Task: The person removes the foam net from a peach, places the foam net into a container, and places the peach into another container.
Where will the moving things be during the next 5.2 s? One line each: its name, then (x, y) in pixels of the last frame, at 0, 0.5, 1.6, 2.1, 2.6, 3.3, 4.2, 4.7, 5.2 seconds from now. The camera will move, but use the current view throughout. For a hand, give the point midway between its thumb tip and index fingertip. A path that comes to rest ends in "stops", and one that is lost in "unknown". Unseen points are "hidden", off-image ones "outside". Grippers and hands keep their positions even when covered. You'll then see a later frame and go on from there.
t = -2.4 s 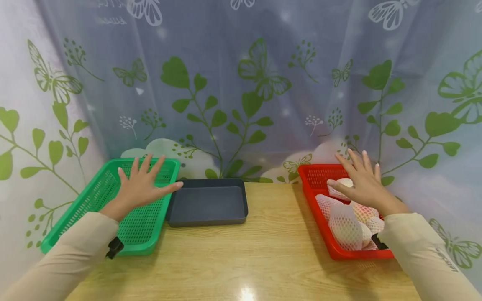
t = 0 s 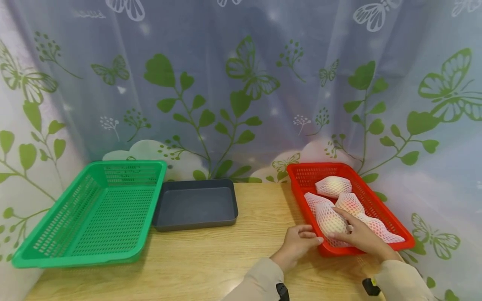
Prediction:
yellow-pink peach: (333, 226) (331, 224) (336, 221) (331, 217) (294, 216) (256, 224) (228, 239) stops
white foam net: (331, 224) (329, 222) (334, 220) (329, 215) (292, 214) (254, 225) (226, 239) stops
left hand: (315, 228) (316, 229) (316, 231) (308, 219) (285, 210) (250, 221) (222, 235) stops
right hand: (326, 216) (324, 217) (330, 214) (324, 209) (289, 210) (258, 219) (235, 229) stops

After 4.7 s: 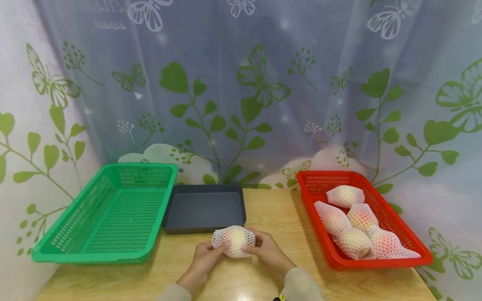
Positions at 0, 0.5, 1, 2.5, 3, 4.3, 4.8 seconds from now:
left hand: (229, 238) (229, 238) (229, 238) (204, 210) (200, 211) (221, 231) (229, 234)
right hand: (242, 232) (242, 233) (243, 232) (282, 212) (286, 214) (250, 227) (241, 232)

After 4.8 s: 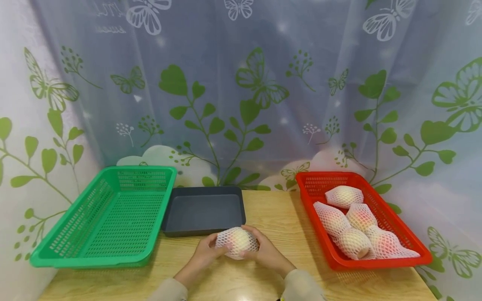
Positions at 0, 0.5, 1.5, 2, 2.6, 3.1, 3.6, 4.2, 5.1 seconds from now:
yellow-pink peach: (237, 242) (237, 242) (241, 235) (243, 232) (241, 235) (238, 236) (234, 236) (231, 237) (204, 223)
white foam net: (237, 242) (237, 242) (241, 235) (243, 232) (241, 235) (240, 236) (238, 236) (236, 238) (238, 222)
left hand: (229, 236) (229, 236) (225, 223) (222, 225) (228, 230) (227, 231) (226, 230) (223, 231) (203, 218)
right hand: (241, 234) (240, 235) (245, 226) (249, 225) (248, 226) (248, 228) (247, 229) (246, 227) (250, 215)

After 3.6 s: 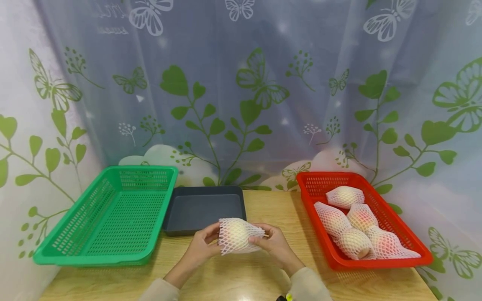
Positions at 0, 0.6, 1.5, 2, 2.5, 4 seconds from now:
yellow-pink peach: (235, 235) (231, 236) (204, 223) (165, 215) (127, 222) (129, 236)
white foam net: (239, 235) (237, 237) (239, 222) (229, 212) (224, 209) (209, 219)
left hand: (227, 230) (224, 230) (204, 217) (167, 210) (132, 216) (135, 226)
right hand: (248, 228) (247, 227) (251, 215) (243, 206) (237, 202) (225, 213)

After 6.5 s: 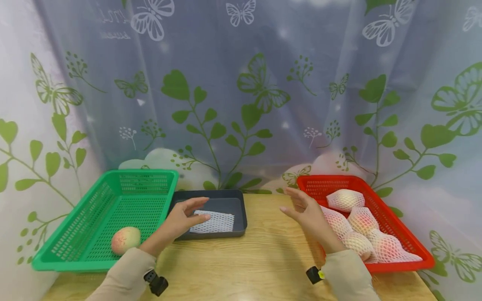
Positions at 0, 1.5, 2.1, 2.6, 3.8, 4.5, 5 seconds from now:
left hand: (211, 204) (311, 230) (324, 240) (326, 242) stops
right hand: (281, 195) (356, 227) (350, 231) (346, 236) (340, 240) (343, 239) (345, 237)

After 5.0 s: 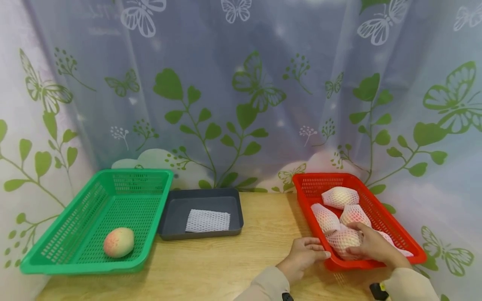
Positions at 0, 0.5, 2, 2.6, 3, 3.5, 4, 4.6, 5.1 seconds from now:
peach in white foam net: (345, 242) (356, 237) (318, 222) (274, 230) (259, 231) (245, 244) (236, 252) stops
left hand: (322, 242) (322, 242) (294, 211) (271, 221) (254, 223) (241, 236) (230, 246) (225, 244) (222, 243)
right hand: (340, 234) (349, 226) (316, 212) (274, 220) (263, 222) (251, 236) (243, 242) stops

